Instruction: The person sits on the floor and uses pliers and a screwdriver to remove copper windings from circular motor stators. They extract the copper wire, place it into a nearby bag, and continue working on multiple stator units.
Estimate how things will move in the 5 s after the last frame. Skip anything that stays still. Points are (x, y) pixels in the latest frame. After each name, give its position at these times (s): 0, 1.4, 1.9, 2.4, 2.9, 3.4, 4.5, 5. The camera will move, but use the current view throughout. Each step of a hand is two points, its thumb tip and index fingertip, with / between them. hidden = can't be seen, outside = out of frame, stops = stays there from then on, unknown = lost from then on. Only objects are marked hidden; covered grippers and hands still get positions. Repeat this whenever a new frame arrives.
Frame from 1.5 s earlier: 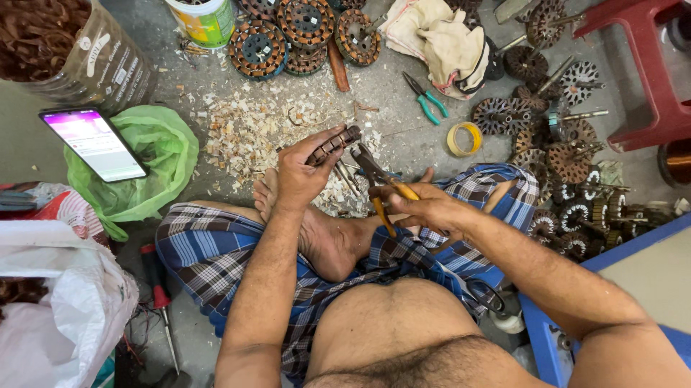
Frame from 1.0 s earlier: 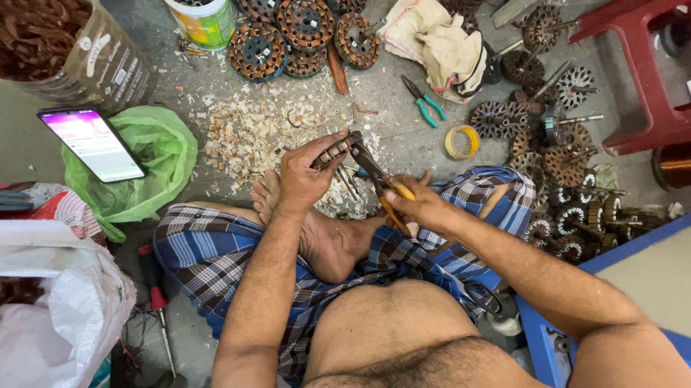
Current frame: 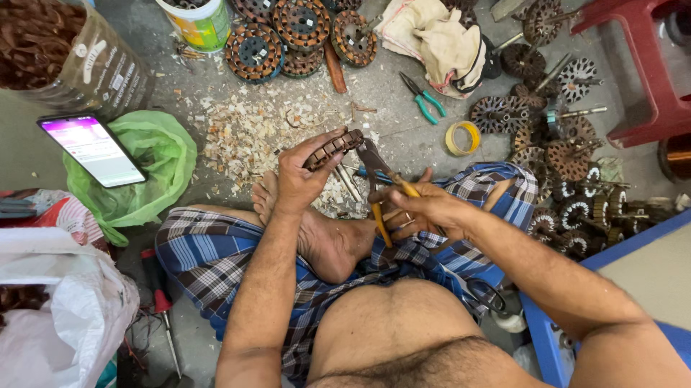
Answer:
circular motor stator with cut copper windings: (334, 150) (333, 146) (336, 150) (335, 151) (330, 149) (300, 131) (270, 113) (275, 112)
yellow-handled cutting pliers: (381, 183) (377, 184) (375, 185) (375, 185) (375, 174) (395, 140) (354, 135) (354, 135)
teal-handled needle-nose pliers: (422, 98) (422, 98) (422, 98) (422, 98) (422, 98) (422, 98) (406, 120) (297, 166)
left hand: (343, 157)/(338, 132) (343, 154)/(334, 132) (341, 156)/(338, 134) (343, 156)/(340, 136) (337, 153)/(330, 133) (295, 130)/(273, 117) (259, 120)/(245, 104) (260, 117)/(244, 103)
right hand: (395, 195)/(376, 201) (385, 197)/(378, 200) (382, 202)/(369, 187) (380, 195)/(392, 215) (379, 189)/(400, 184) (402, 158)/(406, 149) (412, 126)/(425, 132) (352, 171)/(355, 168)

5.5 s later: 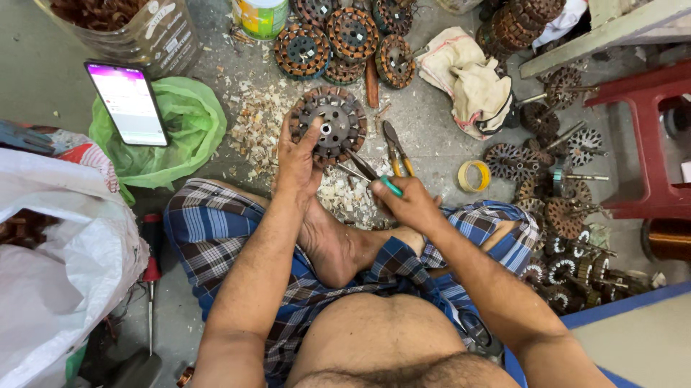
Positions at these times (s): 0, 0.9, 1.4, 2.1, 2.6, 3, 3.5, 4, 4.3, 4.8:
circular motor stator with cut copper windings: (327, 125) (336, 127) (332, 126) (343, 131) (336, 128) (337, 130) (327, 123) (334, 128) (345, 132) (336, 128)
teal-handled needle-nose pliers: (380, 179) (365, 199) (391, 180) (374, 199) (372, 198) (370, 194) (358, 199) (389, 175) (380, 189) (370, 197)
left hand: (317, 124)/(306, 103) (322, 130)/(301, 114) (318, 127)/(301, 112) (327, 132)/(315, 112) (322, 132)/(308, 111) (322, 133)/(307, 111) (318, 128)/(300, 108) (321, 128)/(303, 113) (330, 133)/(322, 112) (321, 129)/(306, 112)
right hand: (374, 184)/(381, 205) (380, 190)/(368, 213) (387, 195)/(392, 196) (393, 210)/(382, 224) (391, 196)/(367, 214) (374, 201)/(374, 221) (359, 215)/(348, 222) (385, 192)/(388, 190) (391, 201)/(387, 224) (389, 206)/(367, 218)

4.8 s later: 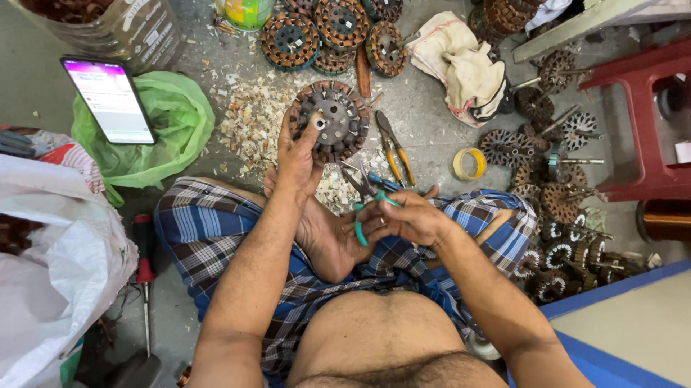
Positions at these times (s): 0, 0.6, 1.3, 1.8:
circular motor stator with cut copper windings: (329, 121) (330, 124) (323, 120) (341, 131)
teal-handled needle-nose pliers: (368, 200) (364, 192) (387, 182) (375, 199)
left hand: (314, 122)/(297, 103) (316, 123)/(302, 101) (307, 121)/(294, 104) (328, 129)/(316, 107)
right hand: (384, 202)/(361, 214) (359, 202)/(365, 216) (380, 197)/(379, 196) (389, 191)/(388, 218)

